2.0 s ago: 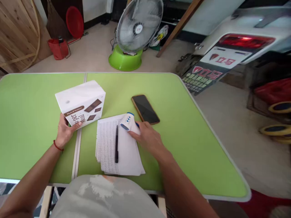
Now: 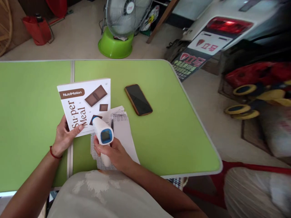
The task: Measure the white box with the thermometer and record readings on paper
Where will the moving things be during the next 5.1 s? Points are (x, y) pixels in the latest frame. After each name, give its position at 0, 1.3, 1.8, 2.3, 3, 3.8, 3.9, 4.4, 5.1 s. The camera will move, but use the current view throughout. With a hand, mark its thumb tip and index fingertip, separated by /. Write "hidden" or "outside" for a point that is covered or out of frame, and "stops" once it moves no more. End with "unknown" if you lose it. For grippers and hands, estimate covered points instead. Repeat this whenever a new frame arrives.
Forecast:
white Super Meal box: (85, 106) (73, 94) (73, 91) stops
white and blue infrared thermometer: (104, 134) (130, 118) stops
black pen: hidden (104, 141) (125, 129) (129, 128) (124, 131) stops
left hand: (83, 126)/(78, 116) (80, 115)/(74, 108) (78, 114)/(74, 109) (75, 121)/(62, 122) (97, 137)/(99, 133) stops
right hand: (95, 146)/(97, 145) (116, 130)/(112, 132) (108, 125)/(109, 124) (111, 122)/(113, 125) (106, 125)/(108, 128) stops

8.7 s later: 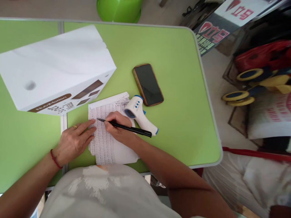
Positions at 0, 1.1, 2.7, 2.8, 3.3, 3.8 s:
white Super Meal box: (57, 71) (57, 71) (61, 82) (62, 83) (82, 98) (86, 101)
white and blue infrared thermometer: (139, 113) (139, 113) (139, 113) (137, 113) hidden (118, 126)
black pen: (125, 127) (126, 128) (114, 145) stops
left hand: (93, 134)/(96, 129) (92, 135)/(95, 129) (69, 113)/(59, 101) (67, 112)/(61, 104) (76, 124)/(67, 109) (79, 125)/(71, 110)
right hand: (106, 122)/(109, 125) (107, 123)/(111, 125) (136, 118)/(142, 108) (135, 122)/(140, 114) (126, 154)/(114, 130) (93, 135)/(97, 128)

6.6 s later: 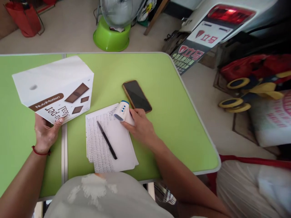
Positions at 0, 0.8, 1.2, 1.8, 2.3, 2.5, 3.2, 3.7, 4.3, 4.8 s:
black pen: (107, 140) (104, 132) (118, 134) (125, 131) (123, 132) (122, 132) (124, 132) stops
left hand: (64, 116)/(56, 107) (67, 133)/(54, 138) (92, 144)/(96, 132) stops
right hand: (123, 121)/(126, 113) (106, 134)/(100, 126) (106, 131)/(107, 120) (106, 128)/(104, 126) (105, 127)/(104, 127) (105, 127)/(104, 128) (106, 127)/(105, 127) stops

